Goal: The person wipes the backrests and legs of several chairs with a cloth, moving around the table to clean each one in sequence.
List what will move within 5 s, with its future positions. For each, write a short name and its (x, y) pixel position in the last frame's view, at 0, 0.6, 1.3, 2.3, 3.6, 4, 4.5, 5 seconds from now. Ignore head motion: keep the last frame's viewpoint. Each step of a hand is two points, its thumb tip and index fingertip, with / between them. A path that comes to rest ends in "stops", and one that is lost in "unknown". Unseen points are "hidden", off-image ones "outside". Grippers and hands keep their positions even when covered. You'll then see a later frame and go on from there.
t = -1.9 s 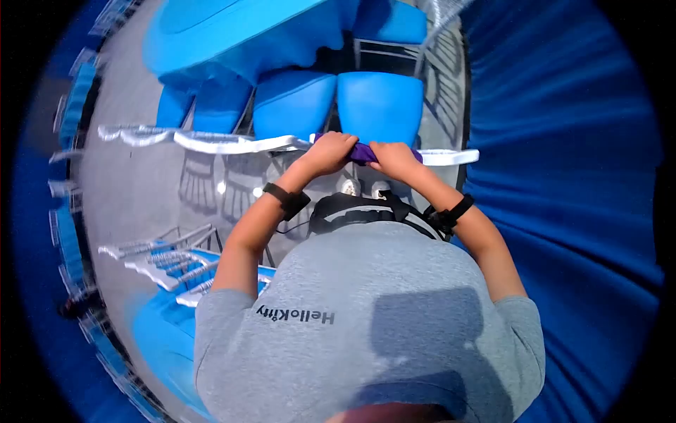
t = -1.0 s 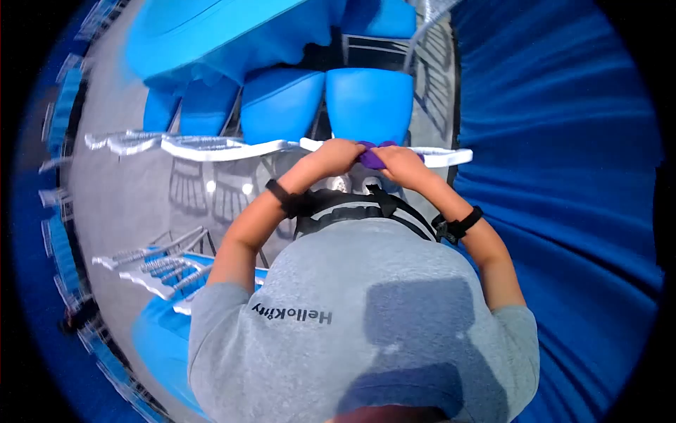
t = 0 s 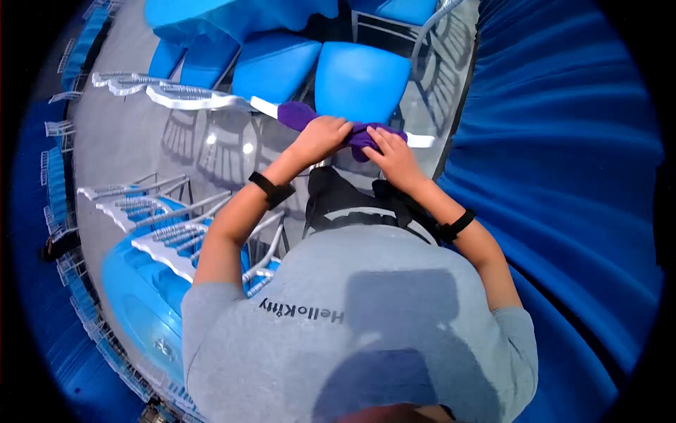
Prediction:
purple cleaning cloth: (353, 133) (395, 139) (394, 134) (395, 139) (370, 129) (336, 128) (380, 136) (321, 123)
left hand: (346, 142)/(349, 125) (402, 142)/(403, 135) (413, 147)/(416, 137) (407, 145)/(405, 141) (360, 146)/(365, 125) (336, 139)/(333, 128) (383, 156)/(380, 138) (308, 129)/(306, 119)
right hand: (378, 158)/(369, 147) (414, 150)/(419, 123) (414, 144)/(421, 127) (395, 138)/(391, 129) (383, 157)/(384, 136) (345, 146)/(347, 128) (396, 150)/(395, 135) (328, 138)/(328, 122)

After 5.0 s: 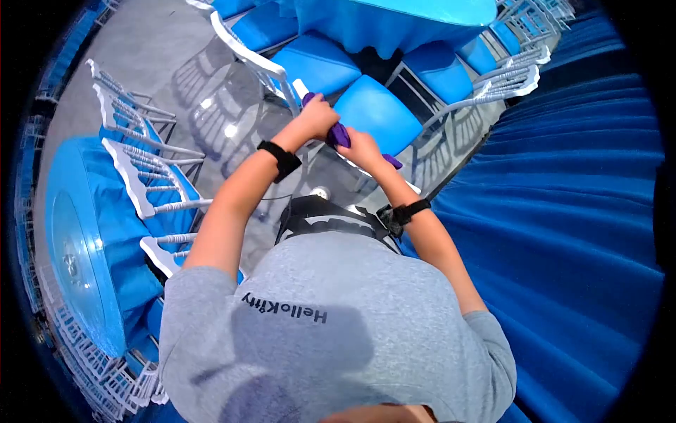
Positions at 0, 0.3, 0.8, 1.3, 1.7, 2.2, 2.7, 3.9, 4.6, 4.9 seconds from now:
purple cleaning cloth: (339, 134) (380, 171) (364, 160) (360, 158) (376, 168) (378, 168) (410, 144) (421, 156) (431, 158) (430, 157)
left hand: (325, 133)/(328, 124) (368, 177)/(372, 165) (351, 161)/(355, 147) (333, 145)/(343, 124) (335, 144)/(346, 130) (338, 133)/(345, 129) (373, 87)/(376, 83) (375, 80)/(373, 86) (386, 121)/(391, 109) (386, 113)/(384, 109)
right hand: (338, 148)/(345, 137) (384, 184)/(387, 170) (365, 172)/(371, 159) (386, 184)/(388, 171) (407, 201)/(415, 182) (417, 198)/(423, 194) (466, 179)/(470, 178) (464, 193)/(471, 193) (482, 195)/(485, 194) (482, 191)/(486, 192)

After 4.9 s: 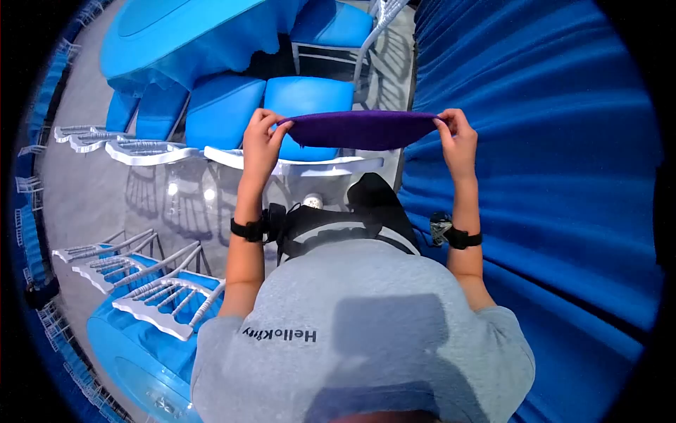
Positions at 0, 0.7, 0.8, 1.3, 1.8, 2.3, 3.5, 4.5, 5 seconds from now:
purple cleaning cloth: (361, 129) (377, 72) (379, 78) (386, 66) outside outside outside outside outside
left hand: (289, 124)/(286, 120) (338, 96)/(339, 96) (341, 102)/(340, 101) (358, 103)/(352, 97) outside (420, 2)/outside outside outside outside
right hand: (437, 121)/(441, 119) (416, 42)/(416, 40) (407, 39)/(406, 37) (406, 27)/(405, 25) outside outside outside outside outside

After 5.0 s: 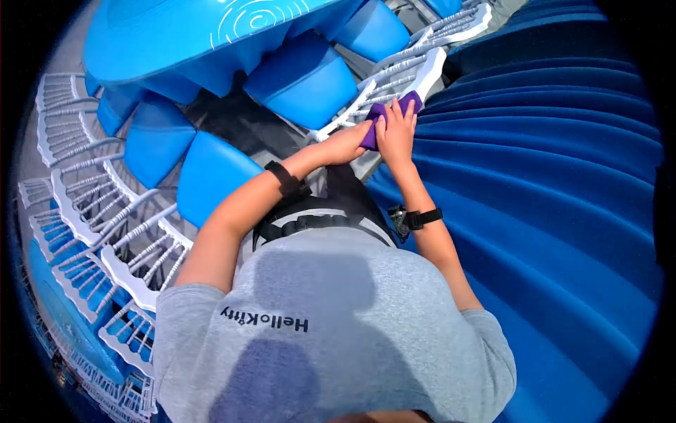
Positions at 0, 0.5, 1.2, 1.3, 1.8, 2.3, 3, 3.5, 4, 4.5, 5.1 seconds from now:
purple cleaning cloth: (384, 119) (372, 134) (386, 118) (382, 127) (364, 131) (358, 149) (347, 147) (344, 148) (338, 147) (355, 138) (362, 143)
left hand: (366, 147)/(374, 123) (345, 158)/(349, 144) (395, 152)/(384, 118) (393, 138)/(384, 119) (359, 143)/(358, 139) (338, 141)/(347, 137) (332, 140)/(340, 136) (324, 132)/(332, 132) (324, 137)/(332, 151) (358, 111)/(372, 129) (356, 128)/(362, 129)
right hand: (381, 118)/(388, 107) (353, 129)/(367, 132) (387, 112)/(389, 109) (382, 108)/(391, 110) (370, 127)/(375, 120) (331, 147)/(344, 148) (329, 146)/(336, 140) (330, 142)/(334, 142) (321, 145)/(331, 146) (354, 137)/(361, 137) (344, 140)/(346, 145)

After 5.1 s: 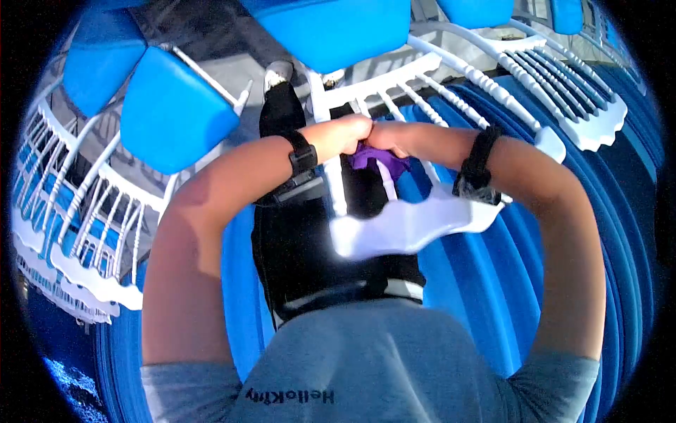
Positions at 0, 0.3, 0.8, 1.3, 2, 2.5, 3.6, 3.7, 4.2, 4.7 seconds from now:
purple cleaning cloth: (378, 158) (363, 120) (360, 104) (352, 102) (347, 99) (344, 85) (375, 103) (373, 100) (372, 97) (405, 89)
left hand: (380, 128)/(387, 133) (364, 94)/(368, 99) (352, 119)/(346, 105) (349, 123)/(347, 121) (340, 100)/(328, 81) (333, 79)/(324, 60) (370, 107)/(368, 107) (367, 98)/(366, 99) (365, 96)/(363, 95) (397, 106)/(387, 112)
right hand: (356, 144)/(355, 148) (356, 113)/(358, 117) (371, 104)/(373, 93) (344, 100)/(346, 97) (352, 105)/(340, 91) (343, 79)/(340, 70) (365, 85)/(362, 83) (368, 83)/(364, 82) (370, 86)/(367, 85) (408, 79)/(398, 73)

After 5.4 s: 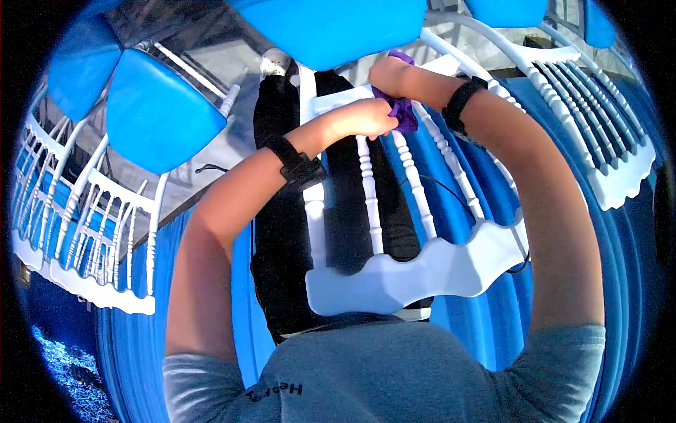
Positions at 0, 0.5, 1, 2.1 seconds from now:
purple cleaning cloth: (399, 104) (390, 81) (383, 97) (251, 70)
left hand: (393, 124)/(382, 133) (374, 64)/(368, 77) (366, 84)/(360, 93) (208, 72)/(221, 69)
right hand: (389, 86)/(385, 83) (381, 66)/(379, 67) (382, 86)/(381, 83) (273, 64)/(274, 59)

